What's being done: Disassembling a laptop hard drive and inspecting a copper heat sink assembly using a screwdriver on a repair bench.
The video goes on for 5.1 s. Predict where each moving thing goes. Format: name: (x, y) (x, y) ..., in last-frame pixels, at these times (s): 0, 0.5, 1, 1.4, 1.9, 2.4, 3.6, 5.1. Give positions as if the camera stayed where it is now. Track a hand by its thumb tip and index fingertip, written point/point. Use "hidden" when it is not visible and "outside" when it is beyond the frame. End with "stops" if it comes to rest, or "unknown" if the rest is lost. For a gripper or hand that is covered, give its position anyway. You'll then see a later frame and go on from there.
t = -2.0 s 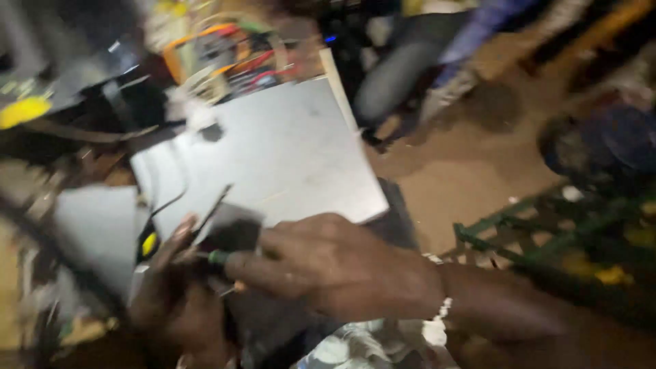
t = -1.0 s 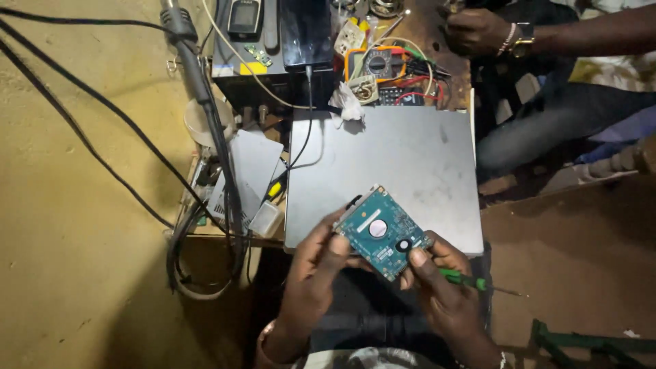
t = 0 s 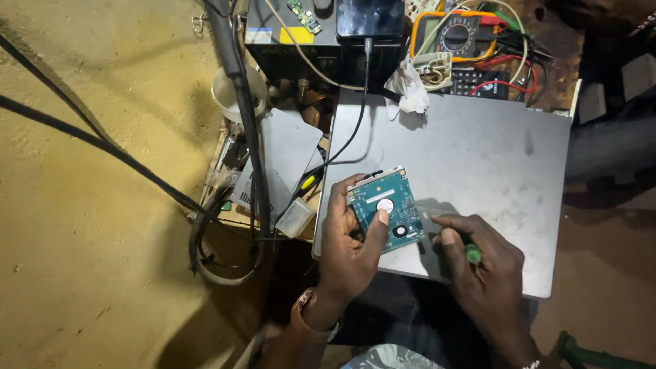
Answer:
laptop hard drive with teal circuit board: (385, 210) (385, 207) (383, 209) (381, 210) (381, 211) (381, 212) (393, 196) (415, 224)
green-handled screwdriver: (472, 253) (474, 258) (469, 258) (467, 259) (467, 259) (466, 259) (476, 229) (526, 262)
left hand: (384, 213)/(370, 182) (372, 209)/(365, 170) (368, 211)/(361, 168) (368, 213)/(359, 169) (369, 212)/(361, 170) (360, 208)/(361, 171) (384, 237)/(339, 159) (420, 263)/(377, 200)
right hand: (449, 232)/(435, 220) (448, 234)/(437, 225) (445, 236)/(435, 228) (444, 236)/(435, 228) (442, 236)/(435, 227) (441, 237)/(433, 229) (440, 208)/(428, 183) (478, 245)/(466, 206)

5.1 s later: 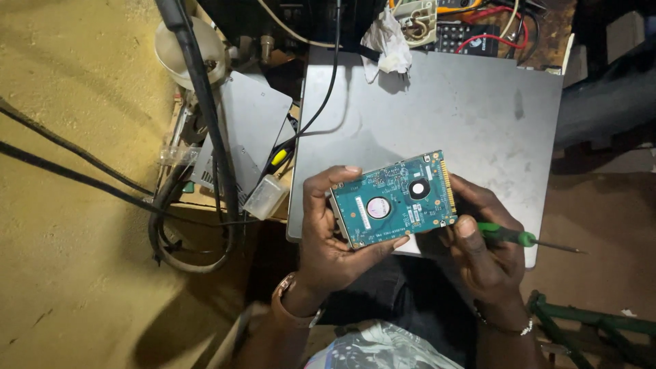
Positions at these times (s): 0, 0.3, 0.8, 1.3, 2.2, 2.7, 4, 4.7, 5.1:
left hand: (400, 244)/(351, 175) (398, 239)/(347, 156) (396, 241)/(349, 161) (396, 243)/(354, 179) stops
right hand: (462, 220)/(450, 179) (459, 215)/(443, 180) (459, 216)/(441, 185) (459, 216)/(441, 185) (457, 215)/(440, 189) stops

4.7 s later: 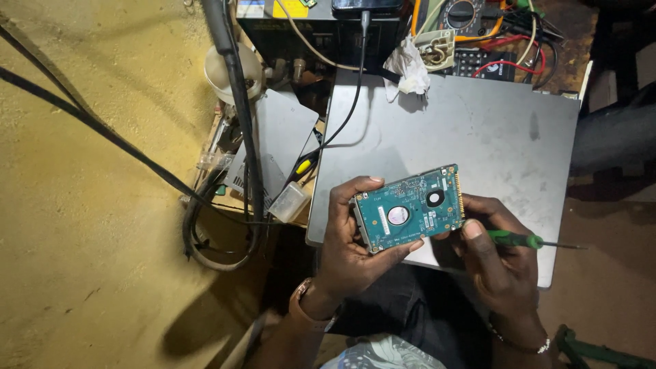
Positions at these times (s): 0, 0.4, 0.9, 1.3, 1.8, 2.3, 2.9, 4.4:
laptop hard drive with teal circuit board: (409, 209) (409, 209) (408, 209) (408, 210) (408, 210) (409, 209) (408, 209) (375, 200)
green-handled screwdriver: (521, 240) (520, 239) (521, 241) (520, 240) (520, 239) (521, 239) (520, 240) (475, 252)
left hand: (415, 247)/(375, 185) (414, 248)/(374, 185) (414, 249)/(374, 186) (415, 248)/(375, 185) (413, 249)/(374, 184) (413, 247)/(375, 185) (413, 247)/(375, 185) (375, 201)/(398, 142)
right hand: (471, 222)/(453, 201) (469, 222)/(451, 201) (469, 224)/(454, 202) (468, 224)/(450, 202) (468, 223)/(451, 203) (469, 223)/(453, 202) (469, 223)/(451, 202) (438, 231)/(439, 233)

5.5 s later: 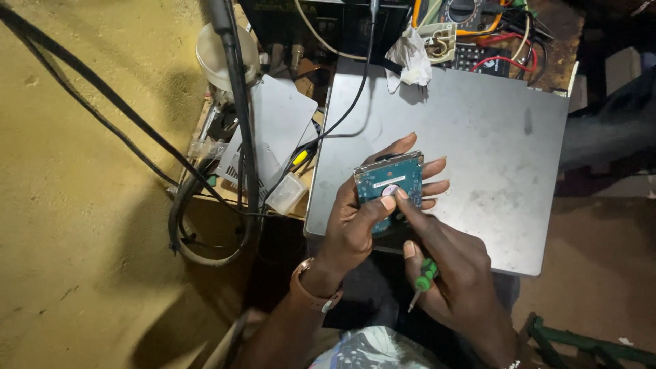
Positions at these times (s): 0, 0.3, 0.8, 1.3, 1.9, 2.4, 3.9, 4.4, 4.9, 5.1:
laptop hard drive with teal circuit board: (388, 195) (386, 195) (386, 196) (386, 198) (387, 193) (393, 198) (400, 207) (392, 206) (387, 195) (386, 194)
green-handled screwdriver: (425, 277) (418, 279) (434, 277) (441, 278) (495, 230) (490, 241) (485, 193) (500, 172) (500, 251) (509, 252)
left hand: (391, 198)/(412, 141) (388, 195)/(410, 141) (391, 196)/(415, 145) (383, 201)/(414, 148) (388, 195)/(408, 137) (387, 197)/(409, 152) (398, 209)/(418, 163) (378, 201)/(409, 162) (364, 181)/(401, 150) (361, 179)/(397, 149)
right hand: (409, 246)/(400, 197) (402, 248)/(397, 201) (403, 255)/(400, 196) (402, 255)/(395, 201) (459, 216)/(458, 192) (459, 219)/(456, 195) (456, 197)/(461, 188) (483, 164)/(489, 159) (464, 218)/(459, 222) (471, 217)/(465, 234)

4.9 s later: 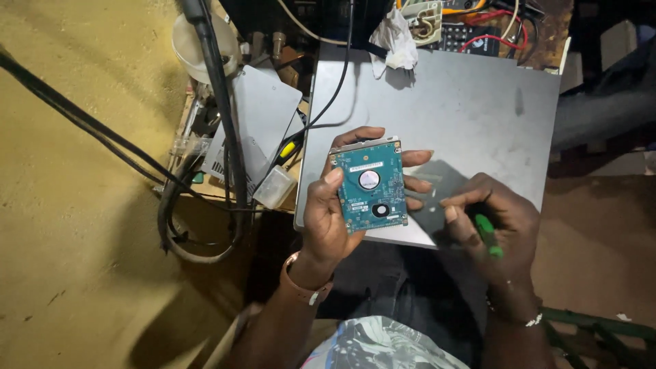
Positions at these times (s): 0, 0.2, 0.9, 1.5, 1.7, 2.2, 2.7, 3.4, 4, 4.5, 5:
laptop hard drive with teal circuit board: (369, 186) (369, 185) (365, 184) (363, 171) (359, 168) (373, 170) (375, 174) (374, 174) (373, 174) (371, 182) (372, 186)
green-handled screwdriver: (488, 237) (497, 238) (482, 240) (469, 192) (464, 174) (485, 216) (450, 245) (459, 243) (446, 246) (456, 246) (492, 245)
left hand: (344, 172)/(382, 138) (341, 170)/(378, 137) (333, 167)/(376, 132) (376, 184)/(361, 122) (383, 186)/(356, 118) (386, 182)/(380, 130) (384, 184)/(385, 132) (384, 186)/(388, 135) (382, 183)/(385, 137) (375, 193)/(380, 136) (348, 171)/(382, 145)
right hand: (451, 205)/(446, 209) (458, 204)/(452, 221) (442, 205)/(447, 226) (472, 196)/(470, 183) (469, 200)/(495, 168) (521, 222)/(490, 206) (431, 240)/(430, 220) (442, 237)/(442, 219) (426, 236)/(425, 221) (438, 242)/(434, 223) (471, 243)/(461, 237)

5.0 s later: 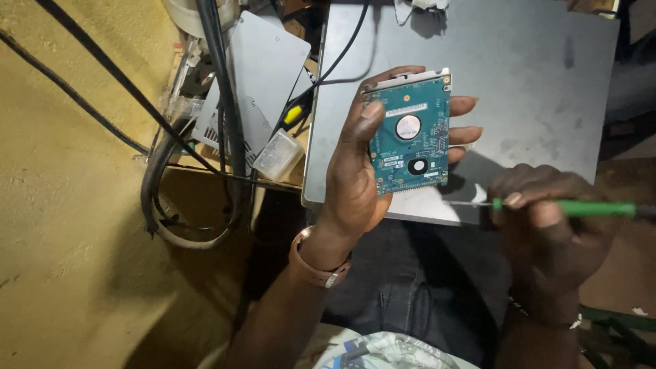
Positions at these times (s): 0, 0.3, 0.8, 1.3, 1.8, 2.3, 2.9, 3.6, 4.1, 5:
laptop hard drive with teal circuit board: (409, 132) (409, 129) (416, 131) (447, 169) (431, 134) (436, 138) (445, 147) (457, 159) (452, 154) (431, 138)
green-handled screwdriver: (564, 208) (567, 165) (507, 169) (526, 191) (508, 175) (513, 171) (517, 168) (540, 186) (545, 186) (504, 168)
left hand: (380, 107)/(422, 79) (363, 104)/(423, 71) (373, 92)/(430, 60) (453, 157)/(433, 63) (404, 131)/(433, 76) (408, 119)/(436, 91) (437, 137)/(457, 107) (455, 147)/(471, 118) (434, 136)/(445, 110) (426, 132)/(426, 86)
right hand: (536, 207)/(516, 203) (512, 173)/(534, 167) (413, 221)/(493, 132) (427, 239)/(517, 166) (420, 196)/(500, 144) (426, 197)/(499, 147) (483, 169)/(489, 121) (523, 126)/(499, 181) (533, 134)/(494, 177) (475, 153)/(465, 127)

